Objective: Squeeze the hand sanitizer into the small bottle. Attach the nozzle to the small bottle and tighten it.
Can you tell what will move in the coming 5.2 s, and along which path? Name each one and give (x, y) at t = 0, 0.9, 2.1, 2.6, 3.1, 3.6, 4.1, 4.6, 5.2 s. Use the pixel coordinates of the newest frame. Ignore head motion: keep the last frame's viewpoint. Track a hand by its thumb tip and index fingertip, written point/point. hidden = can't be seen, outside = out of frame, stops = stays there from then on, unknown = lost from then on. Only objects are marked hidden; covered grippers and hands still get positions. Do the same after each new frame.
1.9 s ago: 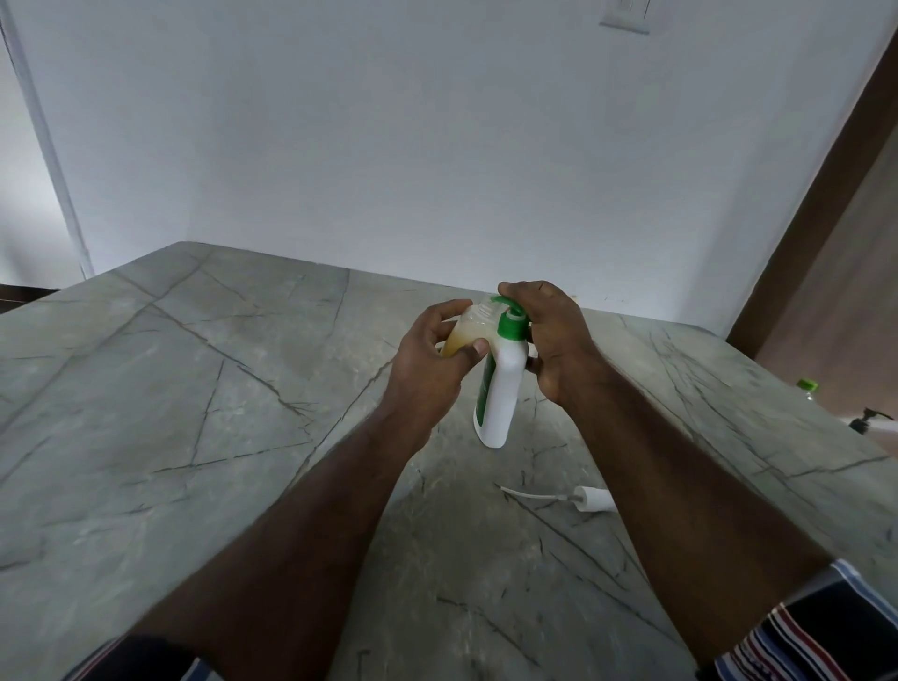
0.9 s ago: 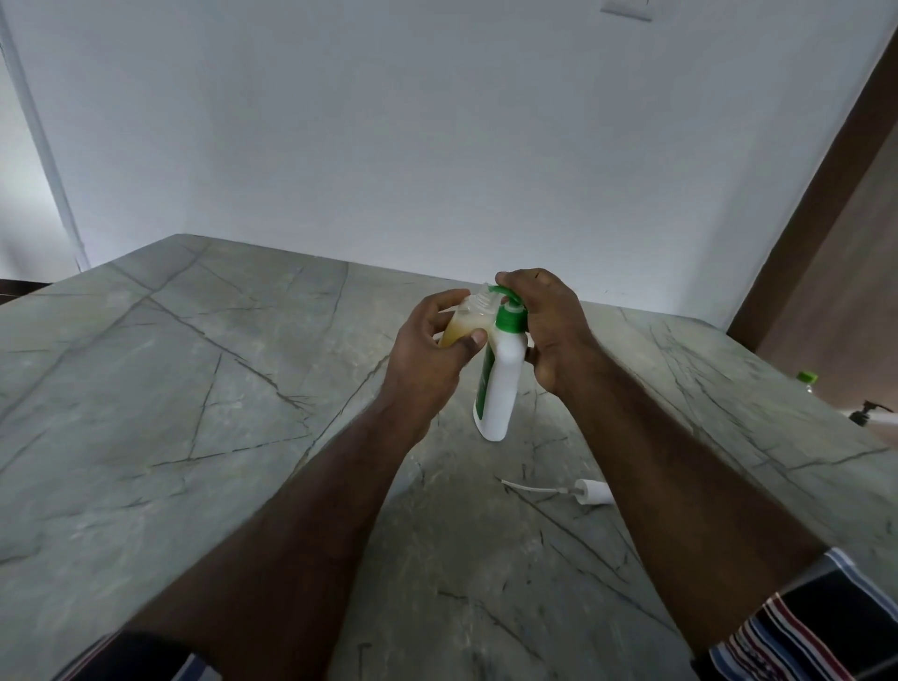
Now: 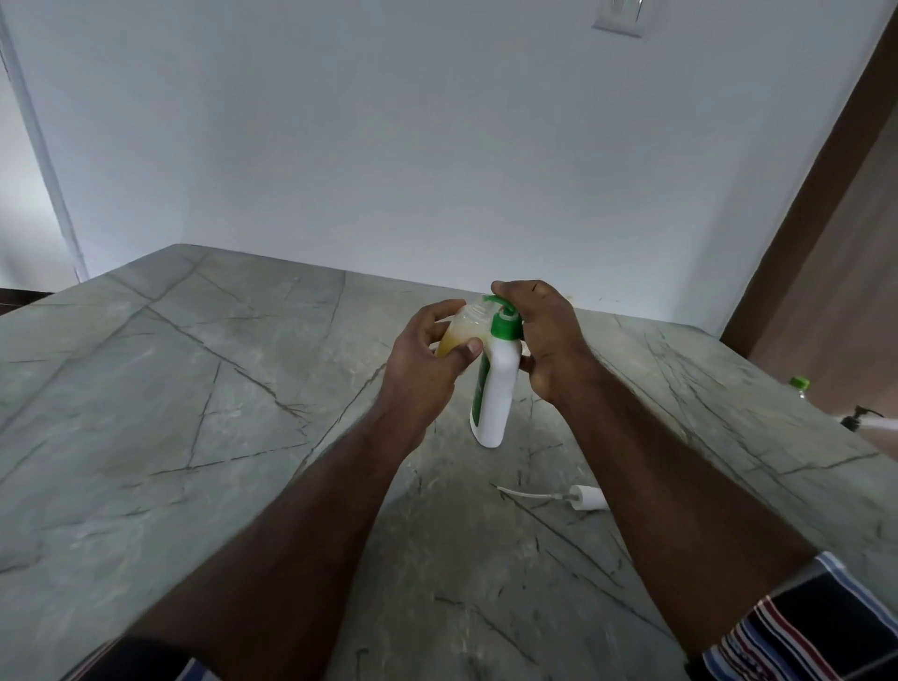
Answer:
small clear bottle with yellow liquid: (464, 329) (467, 326) (466, 343) (476, 374) (473, 379) (471, 379) (472, 381) stops
white spray nozzle with tube: (586, 497) (586, 497) (586, 497) (586, 497) (583, 450) (589, 303) (582, 292) (512, 327) (501, 327)
left hand: (478, 337)/(461, 300) (480, 337)/(464, 301) (473, 353)/(456, 320) (485, 386)/(470, 351) (484, 391)/(467, 354) (482, 388)/(468, 352) (482, 387)/(468, 350) (492, 387)/(481, 349) (490, 384)/(479, 349)
right hand: (495, 286)/(499, 290) (498, 286)/(502, 286) (566, 273)/(531, 297) (568, 465)/(545, 449) (579, 459)/(555, 426) (595, 299)/(586, 287) (585, 289)/(577, 277) (503, 329)/(507, 303) (492, 325)/(490, 301)

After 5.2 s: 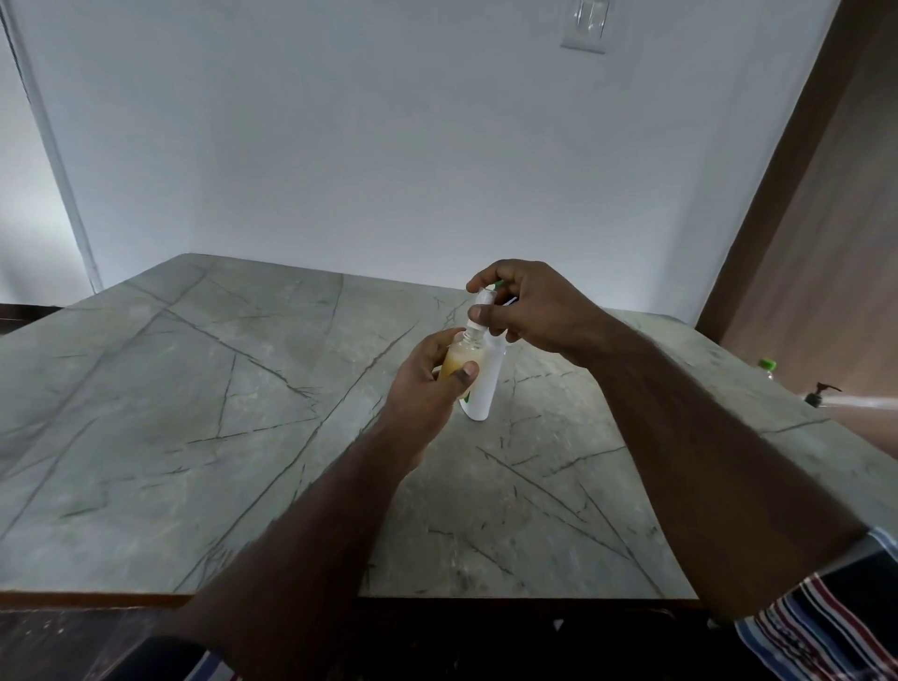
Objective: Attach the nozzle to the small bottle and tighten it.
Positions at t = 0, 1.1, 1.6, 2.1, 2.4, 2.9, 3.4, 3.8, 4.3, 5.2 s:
small clear bottle with yellow liquid: (462, 362) (455, 358) (456, 358) (455, 358) (454, 356) (451, 352) (450, 350) (449, 350) (449, 348) (440, 347)
white spray nozzle with tube: (480, 312) (472, 308) (472, 308) (475, 309) (472, 305) (471, 302) (469, 302) (465, 303) (462, 301) (455, 300)
left hand: (472, 361)/(463, 332) (465, 356)/(453, 327) (464, 357)/(455, 327) (463, 357)/(459, 327) (461, 355)/(455, 324) (460, 351)/(452, 322) (460, 347)/(453, 317) (459, 345)/(453, 315) (457, 346)/(450, 316) (454, 342)/(442, 314)
right hand: (471, 309)/(469, 290) (464, 308)/(460, 282) (458, 306)/(457, 285) (475, 317)/(453, 285) (468, 314)/(454, 285) (459, 308)/(452, 273) (462, 300)/(459, 268) (463, 291)/(464, 269) (448, 291)/(459, 283) (443, 289)/(455, 267)

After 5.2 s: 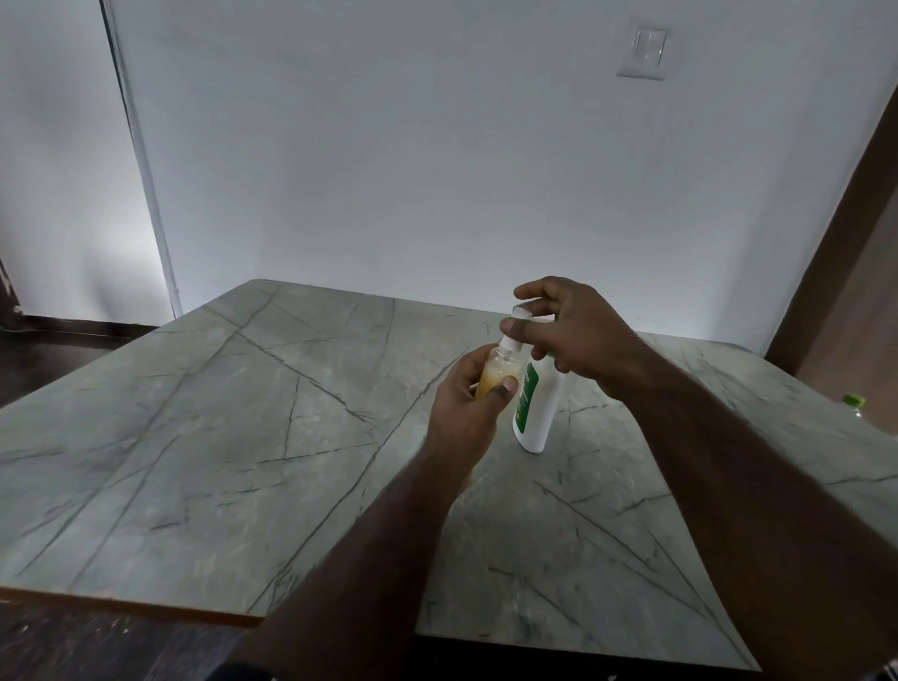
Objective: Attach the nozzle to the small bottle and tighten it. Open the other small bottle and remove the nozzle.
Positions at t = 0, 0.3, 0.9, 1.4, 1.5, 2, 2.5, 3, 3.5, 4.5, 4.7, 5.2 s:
small clear bottle with yellow liquid: (497, 376) (499, 375) (503, 370) (509, 364) (510, 363) (613, 348) (589, 412) (575, 408) stops
white spray nozzle with tube: (515, 330) (514, 331) (515, 323) (518, 309) (518, 308) (620, 284) (592, 365) (587, 375) stops
small clear bottle with pink label: hidden hidden hidden hidden hidden hidden (574, 353) (574, 353) (544, 332) (476, 286) (455, 332) (465, 374)
blue spray nozzle with tube: hidden hidden hidden hidden hidden hidden (574, 325) (574, 325) (574, 325) (492, 234) (464, 292) (480, 331)
left hand: (513, 372)/(501, 344) (513, 371)/(503, 342) (513, 368)/(501, 338) (514, 360)/(509, 334) (519, 361)/(509, 332) (560, 376)/(513, 337) (569, 422)/(527, 363) (565, 419)/(532, 360) (520, 414)/(523, 370) (479, 320)/(452, 294) (476, 334)/(467, 334) (484, 366)/(479, 366)
right hand: (504, 320)/(516, 297) (500, 316)/(518, 305) (514, 330)/(507, 300) (514, 318)/(512, 286) (513, 315)/(513, 286) (605, 285)/(620, 252) (579, 375)/(585, 346) (593, 326)/(584, 333) (563, 335)/(581, 306) (475, 247)/(488, 238) (442, 304)/(459, 303) (461, 346)/(462, 336)

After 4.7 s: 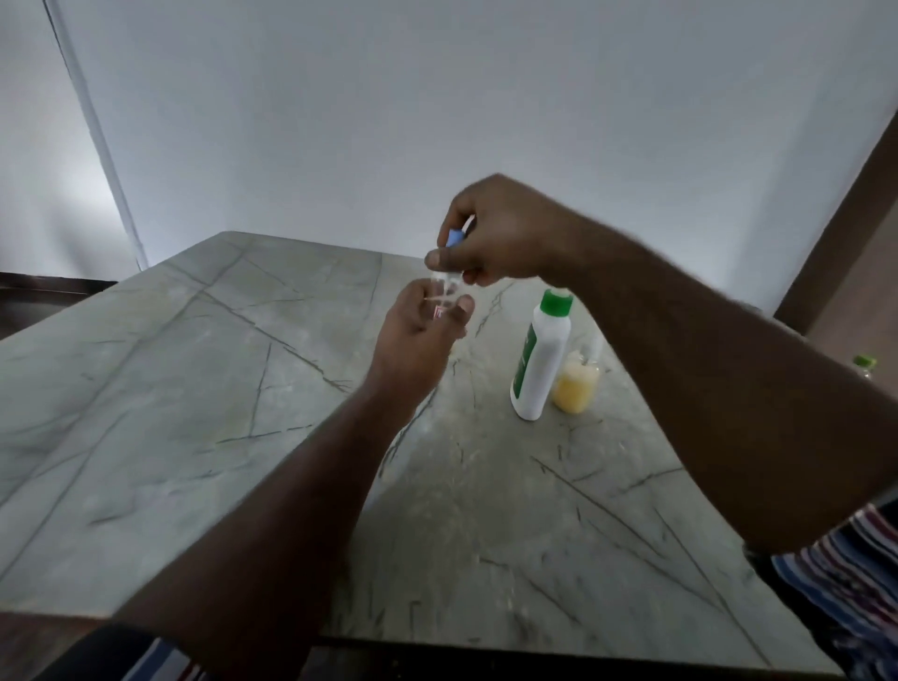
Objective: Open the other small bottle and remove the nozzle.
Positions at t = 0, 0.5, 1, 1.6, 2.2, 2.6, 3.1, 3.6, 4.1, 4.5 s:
small clear bottle with pink label: (443, 292) (455, 341) (456, 341) (453, 343) (443, 339) (444, 330) (452, 340) (454, 342) stops
blue spray nozzle with tube: (453, 243) (472, 292) (471, 304) (473, 288) (496, 313) (492, 396) (483, 418) (487, 420) (493, 423) (496, 431)
left hand: (468, 295)/(458, 294) (477, 331)/(472, 332) (474, 331)/(470, 335) (473, 334)/(471, 337) (463, 331)/(455, 326) (460, 333)/(455, 332) (468, 343)/(454, 327) (473, 347)/(455, 328) (475, 347)/(457, 330) (476, 351)/(462, 333)
right hand: (428, 258)/(449, 257) (451, 309)/(452, 296) (444, 300)/(469, 312) (463, 309)/(456, 302) (494, 320)/(506, 308) (472, 380)/(490, 343) (469, 408)/(484, 376) (473, 421)/(488, 368) (480, 426)/(489, 369) (484, 407)/(488, 380)

